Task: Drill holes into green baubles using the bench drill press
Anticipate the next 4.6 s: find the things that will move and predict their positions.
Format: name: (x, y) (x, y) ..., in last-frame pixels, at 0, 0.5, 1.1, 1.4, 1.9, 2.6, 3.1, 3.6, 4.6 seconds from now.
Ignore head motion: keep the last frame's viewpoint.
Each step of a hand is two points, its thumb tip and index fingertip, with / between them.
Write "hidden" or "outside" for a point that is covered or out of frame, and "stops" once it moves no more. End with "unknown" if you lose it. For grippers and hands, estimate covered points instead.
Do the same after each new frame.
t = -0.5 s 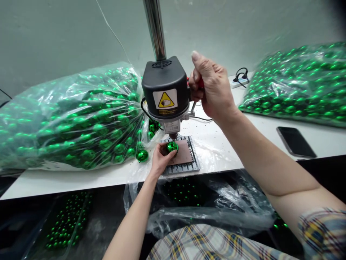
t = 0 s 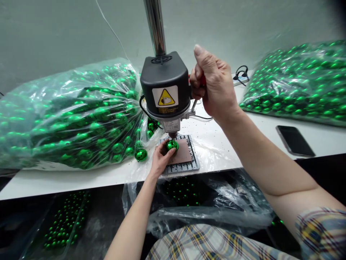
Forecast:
shiny green bauble: (141, 155) (141, 155) (141, 155) (141, 155) (141, 155) (141, 155) (141, 155) (141, 155) (157, 152)
drill press lever with red grip: (197, 92) (198, 93) (198, 93) (197, 94) (194, 103) (195, 120) (197, 125) (193, 105) (193, 102)
left hand: (174, 149)/(169, 139) (175, 150)/(170, 139) (178, 150)/(173, 140) (180, 153)/(174, 141) (181, 154)/(175, 142) (181, 154)/(175, 142) (181, 154)/(175, 142) (180, 153)/(174, 142) (158, 151)/(154, 142)
right hand: (195, 37)/(201, 78) (198, 29)/(202, 78) (202, 25)/(201, 77) (201, 31)/(201, 78) (194, 53)/(209, 94) (200, 123)/(214, 140) (193, 140)/(215, 148) (192, 69)/(204, 102) (189, 52)/(206, 86)

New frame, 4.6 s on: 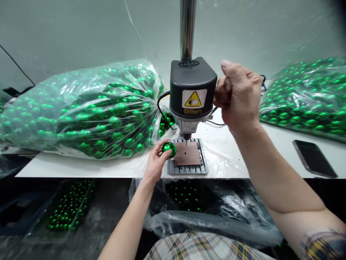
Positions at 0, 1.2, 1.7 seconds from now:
shiny green bauble: (169, 150) (187, 150) (187, 150)
drill press lever with red grip: (217, 105) (219, 105) (218, 118)
left hand: (170, 150)/(166, 141) (191, 155)/(185, 144) (191, 154)/(185, 143)
right hand: (223, 58)/(233, 91) (233, 49)/(232, 89) (224, 103)/(231, 132)

